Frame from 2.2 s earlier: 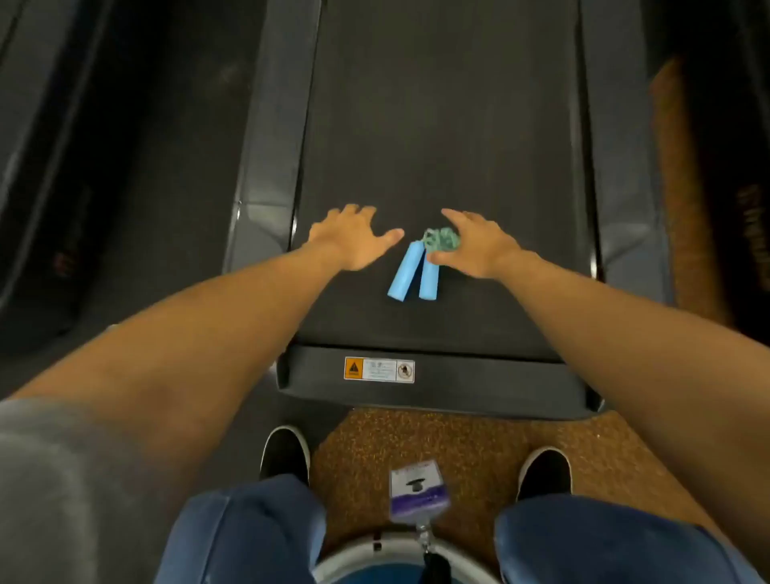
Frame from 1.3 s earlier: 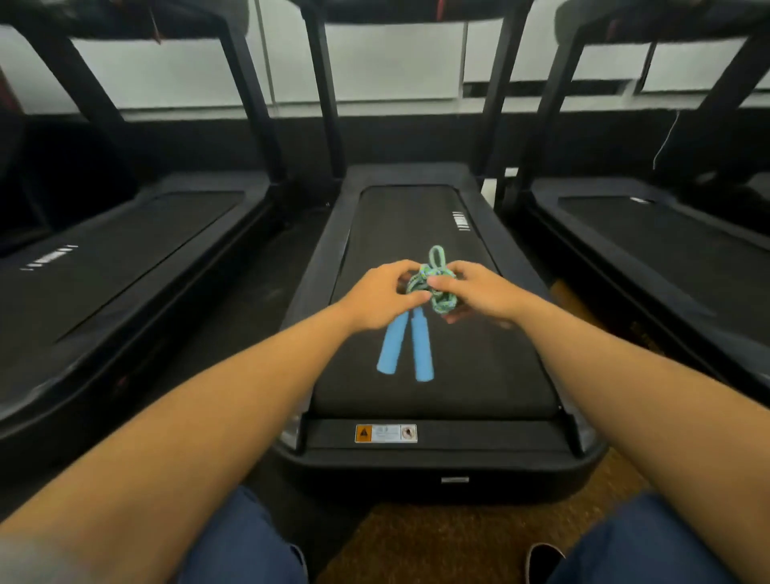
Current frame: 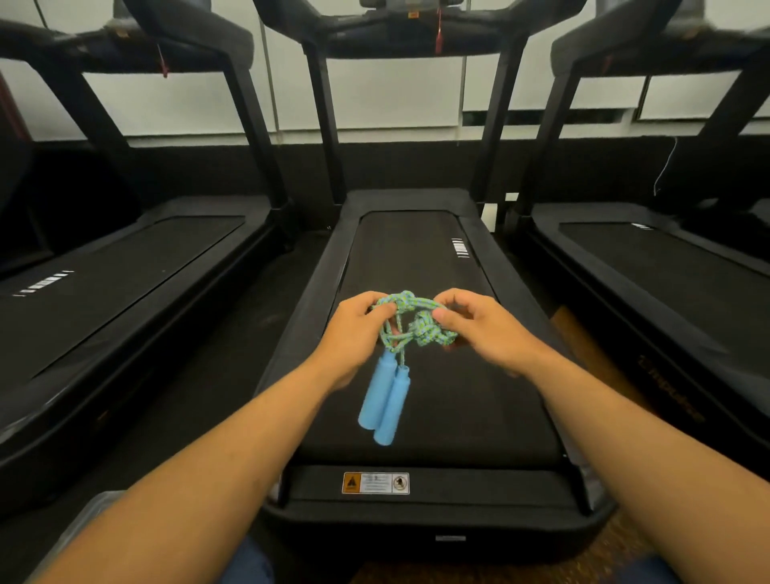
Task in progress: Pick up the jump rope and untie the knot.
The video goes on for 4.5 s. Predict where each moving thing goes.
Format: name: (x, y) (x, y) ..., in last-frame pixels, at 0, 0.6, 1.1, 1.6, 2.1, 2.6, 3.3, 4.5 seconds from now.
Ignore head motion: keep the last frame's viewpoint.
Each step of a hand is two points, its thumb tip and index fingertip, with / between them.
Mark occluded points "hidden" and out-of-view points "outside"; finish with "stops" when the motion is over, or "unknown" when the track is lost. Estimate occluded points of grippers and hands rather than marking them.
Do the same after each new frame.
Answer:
green jump rope with blue handles: (405, 337) (411, 327) (422, 334) (415, 333) (411, 340) (419, 327) (417, 326) (431, 332)
left hand: (394, 306)/(402, 312) (394, 311)/(393, 309) (431, 314)/(426, 304) (421, 311)/(424, 319) (419, 314)/(415, 333) (416, 306)/(413, 303) (402, 301)/(403, 308) (442, 332)/(433, 304)
right hand: (432, 312)/(429, 317) (449, 299)/(447, 306) (439, 298)/(439, 303) (459, 284)/(462, 273) (427, 311)/(424, 302) (432, 304)/(429, 305) (441, 299)/(437, 302) (453, 286)/(458, 290)

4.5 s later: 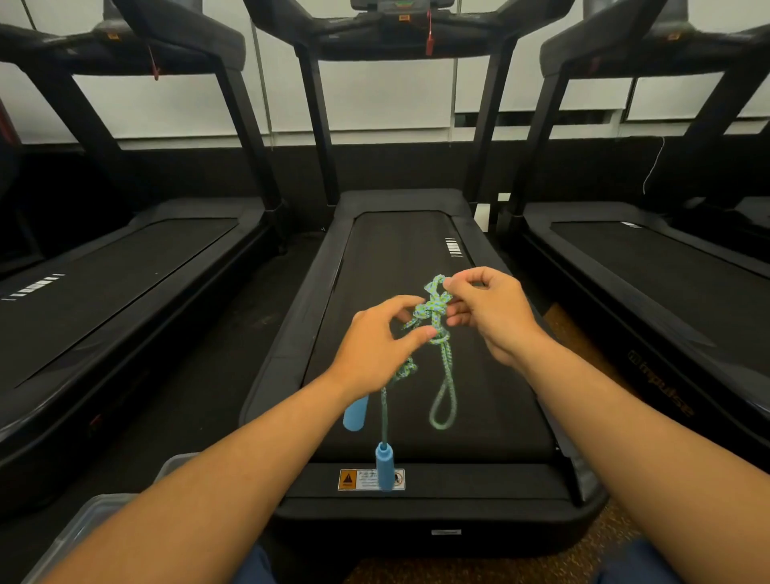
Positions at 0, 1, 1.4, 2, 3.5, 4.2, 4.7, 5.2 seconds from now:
green jump rope with blue handles: (423, 328) (399, 345) (406, 343) (395, 355) (406, 340) (397, 359) (398, 356) (392, 363)
left hand: (434, 327)/(425, 300) (391, 292)/(392, 288) (406, 301)/(408, 295) (404, 303)/(404, 307) (411, 313)/(404, 295) (397, 304)/(401, 323) (396, 309)/(399, 324) (391, 310)/(392, 324)
right hand: (444, 282)/(449, 286) (416, 322)/(417, 308) (424, 308)/(420, 302) (413, 309)/(414, 300) (421, 318)/(428, 306) (409, 321)/(416, 312) (424, 316)/(429, 319) (415, 312)/(412, 315)

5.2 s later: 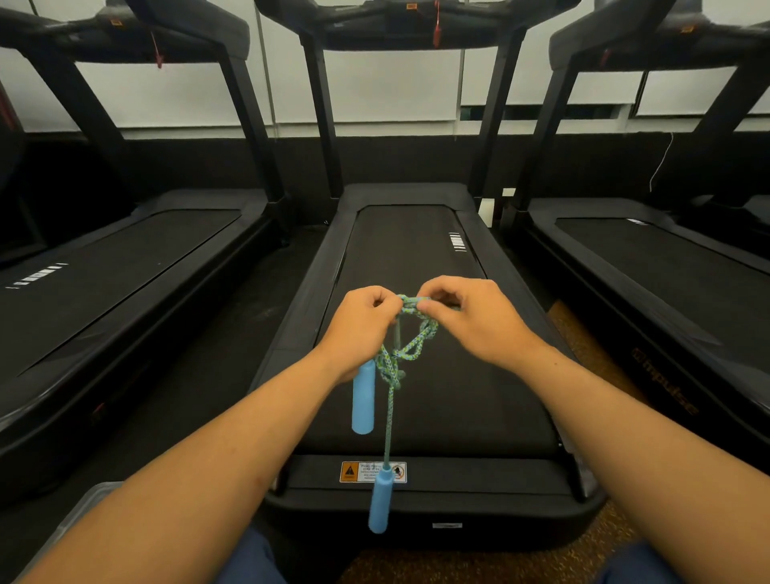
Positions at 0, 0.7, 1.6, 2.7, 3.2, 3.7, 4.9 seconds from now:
green jump rope with blue handles: (397, 355) (406, 343) (398, 339) (400, 347) (405, 334) (417, 344) (408, 348)
left hand: (397, 301)/(397, 316) (394, 307)/(385, 326) (385, 290)/(387, 295) (359, 294)/(368, 286) (337, 286)/(316, 279) (409, 299)/(400, 273) (400, 301)/(399, 317)
right hand: (421, 304)/(418, 307) (458, 314)/(444, 309) (456, 344)/(410, 320) (413, 322)/(406, 322) (448, 296)/(442, 301) (436, 288)/(439, 301) (437, 286)/(435, 297)

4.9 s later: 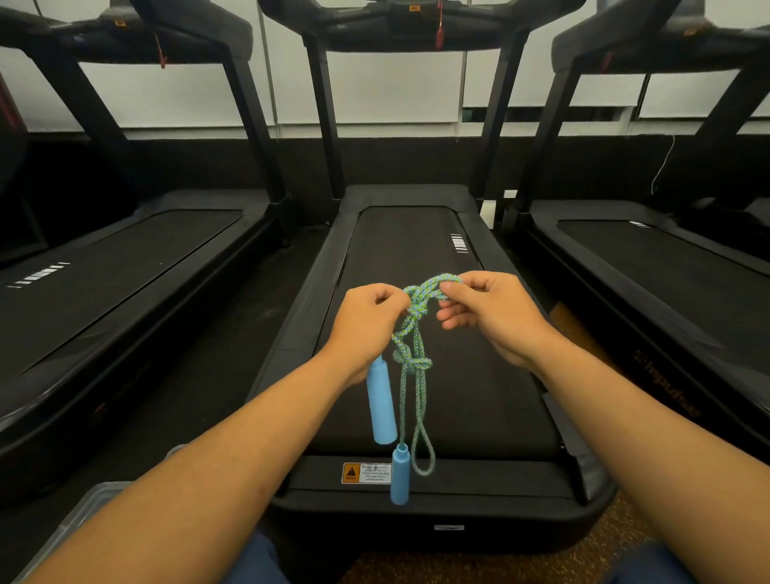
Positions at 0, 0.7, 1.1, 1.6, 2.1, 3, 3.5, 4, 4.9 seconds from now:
green jump rope with blue handles: (411, 349) (418, 356) (408, 344) (399, 337) (385, 329) (419, 357) (436, 353) (459, 342) (433, 347)
left hand: (404, 302)/(403, 318) (415, 307)/(413, 316) (403, 302)/(405, 309) (393, 295)/(401, 306) (385, 288)/(379, 299) (418, 304)/(419, 319) (417, 302)/(415, 316) (438, 353)/(427, 368) (442, 328)/(442, 339)
right hand: (441, 288)/(440, 298) (427, 318)/(418, 308) (442, 303)/(439, 303) (466, 288)/(463, 286) (500, 285)/(497, 284) (429, 296)/(426, 309) (461, 269)/(470, 285) (517, 240)/(515, 245) (501, 229)/(508, 235)

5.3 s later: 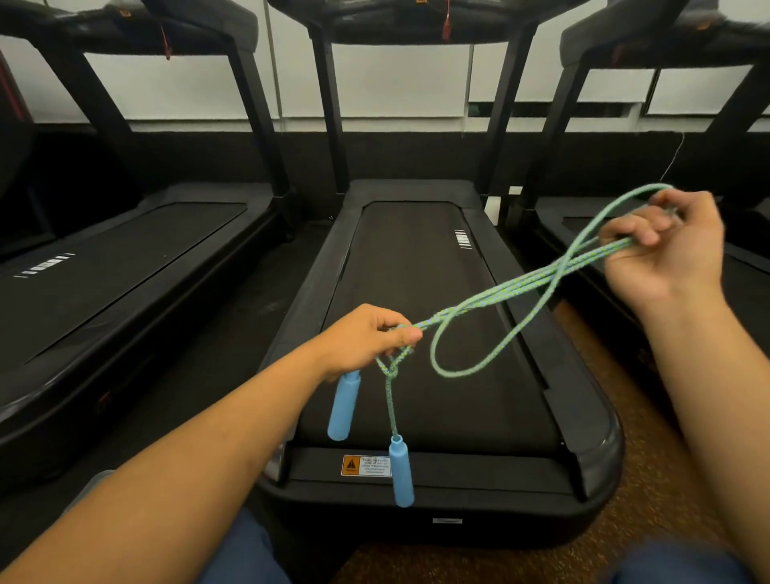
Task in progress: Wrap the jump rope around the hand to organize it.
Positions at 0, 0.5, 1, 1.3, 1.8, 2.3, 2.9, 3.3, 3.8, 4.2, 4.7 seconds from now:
green jump rope with blue handles: (443, 319) (434, 319) (421, 363) (421, 350) (416, 351) (415, 351) (416, 354) (414, 348) (403, 344) (416, 343) (422, 329)
left hand: (421, 332)/(414, 350) (360, 300)/(356, 321) (408, 308)/(417, 285) (414, 315)/(412, 297) (406, 297)/(415, 281) (419, 298)/(425, 299) (412, 301)/(420, 311) (418, 303)/(416, 321) (397, 306)/(394, 322) (413, 310)/(411, 326) (413, 307)/(415, 323)
right hand: (663, 192)/(666, 203) (661, 196)/(677, 206) (460, 377)/(442, 349) (447, 291)/(430, 296) (435, 303)/(430, 301) (442, 296)/(435, 304) (449, 304)/(443, 307) (433, 311)/(434, 315) (481, 282)/(491, 260) (441, 309)/(441, 286) (488, 288)/(478, 255)

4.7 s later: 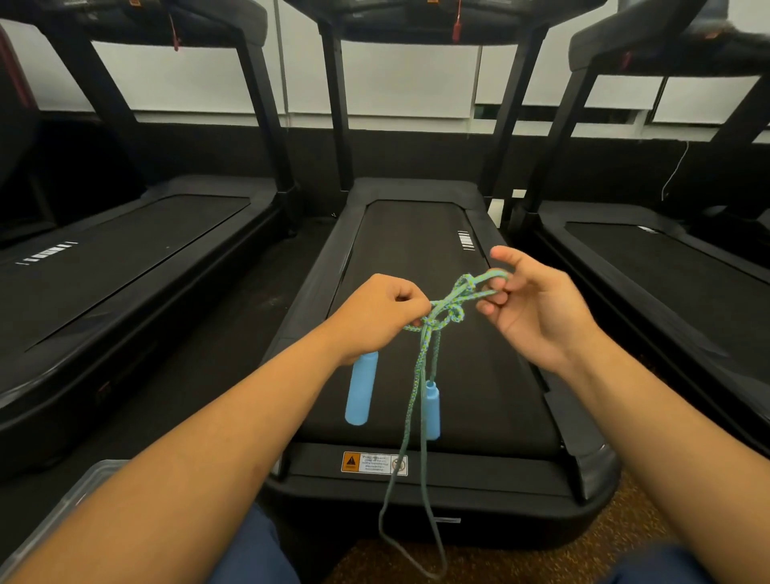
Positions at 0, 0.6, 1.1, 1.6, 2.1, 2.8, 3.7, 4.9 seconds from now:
green jump rope with blue handles: (431, 328) (406, 321) (403, 309) (395, 311) (408, 335) (406, 302) (405, 320) (393, 324)
left hand: (422, 305)/(423, 321) (395, 300)/(398, 313) (384, 295)/(381, 308) (367, 288)/(369, 303) (392, 292)/(386, 309) (380, 279)/(368, 298) (401, 290)/(404, 302) (388, 292)/(392, 300)
right hand: (499, 288)/(490, 255) (494, 296)/(492, 311) (576, 222)/(576, 255) (570, 262)/(573, 278) (442, 309)/(452, 317) (438, 263)/(437, 266) (426, 261)/(420, 256) (463, 195)/(462, 208)

